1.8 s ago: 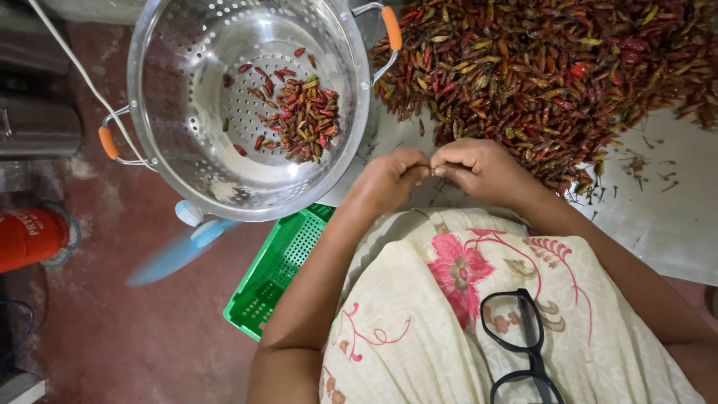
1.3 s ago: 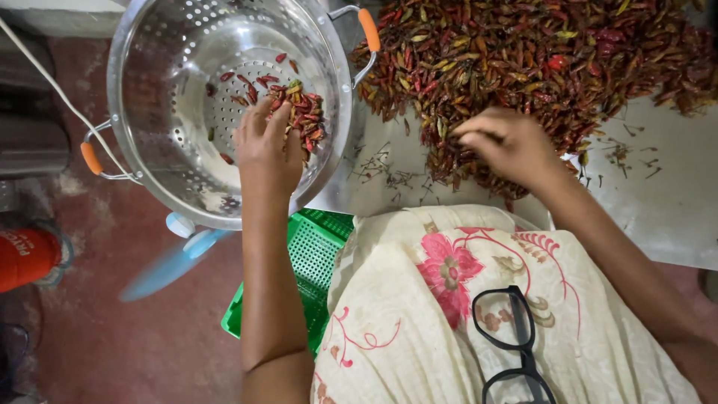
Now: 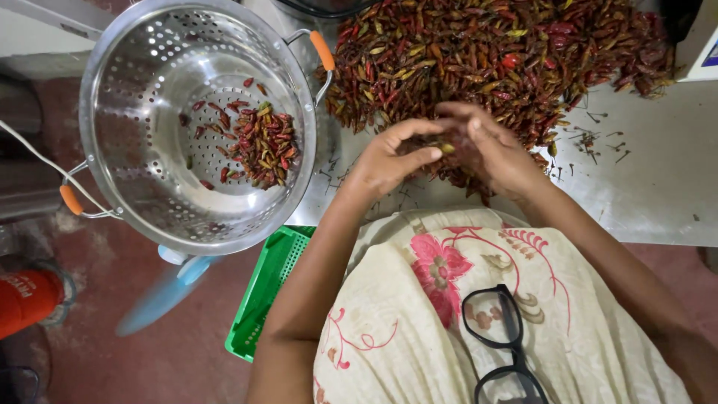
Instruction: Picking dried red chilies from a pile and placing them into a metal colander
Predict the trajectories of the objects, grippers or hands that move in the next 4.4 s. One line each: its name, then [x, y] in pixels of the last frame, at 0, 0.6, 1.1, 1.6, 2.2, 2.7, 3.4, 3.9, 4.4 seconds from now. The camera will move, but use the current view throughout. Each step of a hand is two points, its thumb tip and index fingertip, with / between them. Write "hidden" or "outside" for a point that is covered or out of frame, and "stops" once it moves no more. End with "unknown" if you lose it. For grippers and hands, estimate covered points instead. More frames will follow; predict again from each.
handful of dried chilies: [458, 146] [445, 147] [445, 146] [443, 150] [442, 140] [441, 139] [460, 119] [454, 125] [450, 122]
left hand: [440, 153]/[441, 129] [398, 132]/[414, 124] [405, 142]/[410, 125] [430, 151]/[429, 144] [431, 140]/[425, 134] [432, 139]/[428, 132] [416, 119]/[417, 116] [431, 146]/[435, 139] [437, 140]/[442, 132]
right hand: [470, 118]/[441, 107] [486, 104]/[431, 120] [489, 103]/[429, 117] [484, 105]/[420, 124] [475, 90]/[411, 110] [469, 100]/[418, 118] [488, 97]/[448, 84] [461, 137]/[440, 96] [445, 138]/[430, 95]

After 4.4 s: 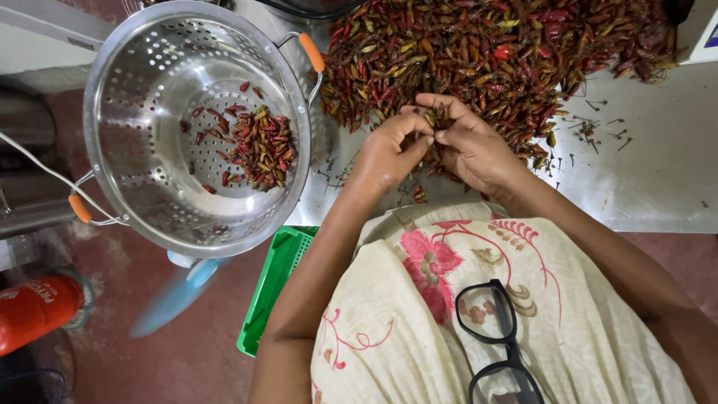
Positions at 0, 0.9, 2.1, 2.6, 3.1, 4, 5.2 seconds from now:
dark red dried chili: hidden [418, 143] [395, 157] hidden hidden hidden hidden
left hand: [427, 136]/[432, 128] [410, 126]/[414, 122] [390, 143]/[392, 148] [338, 180]/[339, 169] [382, 175]/[374, 160] [343, 147]/[381, 147] [322, 145]/[382, 137]
right hand: [434, 134]/[418, 92] [423, 130]/[415, 135] [396, 154]/[397, 169] [304, 142]/[303, 151] [371, 155]/[368, 147] [375, 154]/[377, 150] [375, 169]/[371, 162]

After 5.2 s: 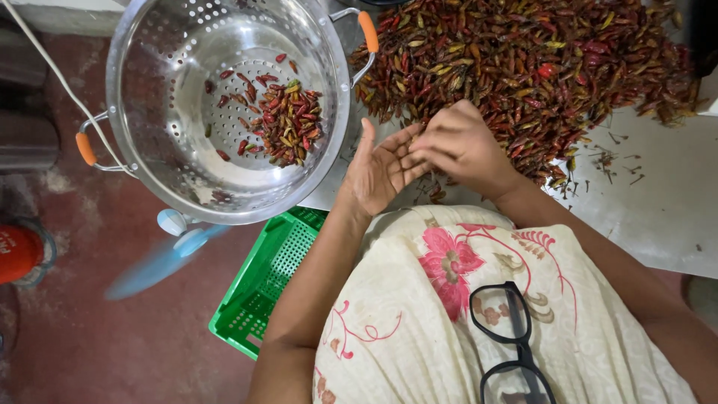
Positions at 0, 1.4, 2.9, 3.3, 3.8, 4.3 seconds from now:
yellow-brown dried chili: hidden [419, 154] [413, 141] [421, 138] [429, 142] [414, 149]
left hand: [361, 124]/[418, 130] [421, 155]/[425, 138] [407, 140]/[417, 128] [419, 141]/[424, 120] [423, 144]/[425, 136] [410, 147]/[415, 139]
right hand: [416, 155]/[412, 148] [429, 145]/[422, 133] [432, 129]/[430, 128] [428, 129]/[426, 124] [432, 126]/[423, 129] [492, 132]/[485, 136]

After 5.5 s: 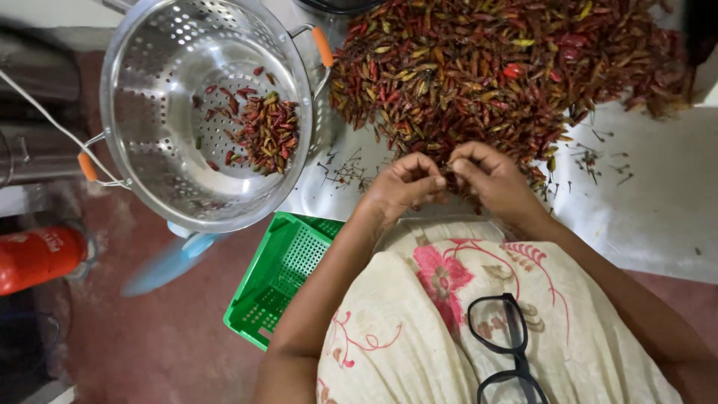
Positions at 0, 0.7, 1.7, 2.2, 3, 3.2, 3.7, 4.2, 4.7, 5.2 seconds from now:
yellowish dried chili: hidden hidden [411, 129] [413, 163] hidden hidden hidden hidden hidden hidden
left hand: [449, 181]/[443, 175] [347, 140]/[351, 127] [415, 149]/[414, 139] [415, 169]/[415, 157] [402, 179]/[402, 172] [402, 182]/[405, 177] [403, 194]/[407, 184] [281, 139]/[281, 132] [404, 166]/[403, 162] [464, 136]/[452, 121]
right hand: [455, 162]/[450, 157] [607, 137]/[622, 131] [482, 144]/[480, 130] [419, 164]/[416, 160] [394, 180]/[384, 170] [394, 183]/[392, 178] [400, 188]/[399, 190] [536, 143]/[544, 138] [501, 156]/[505, 138] [481, 139]/[487, 125]

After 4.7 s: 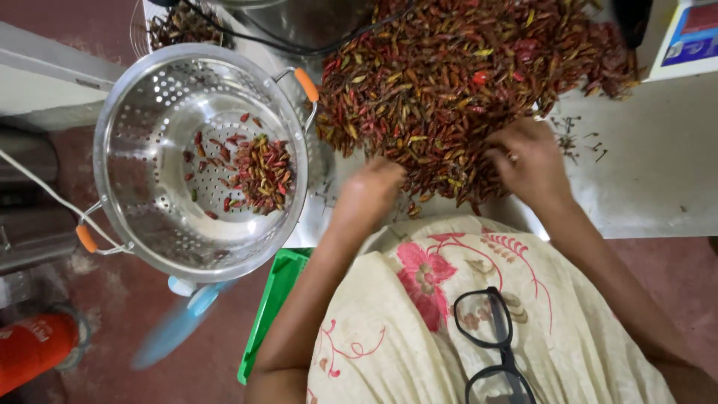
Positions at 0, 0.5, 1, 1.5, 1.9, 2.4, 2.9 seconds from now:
orange-red dried chili: hidden hidden hidden [417, 148] [432, 153] [430, 154] [427, 163]
left hand: [402, 180]/[400, 176] [450, 143]/[436, 131] [455, 150]/[448, 141] [406, 129]/[437, 132] [421, 150]/[438, 143] [418, 155]/[430, 151] [417, 160]/[426, 149]
right hand: [489, 154]/[489, 138] [467, 143]/[470, 129] [476, 144]/[479, 135] [468, 147]/[471, 138] [447, 149]/[448, 148] [438, 159]/[440, 152] [437, 166]/[439, 157]

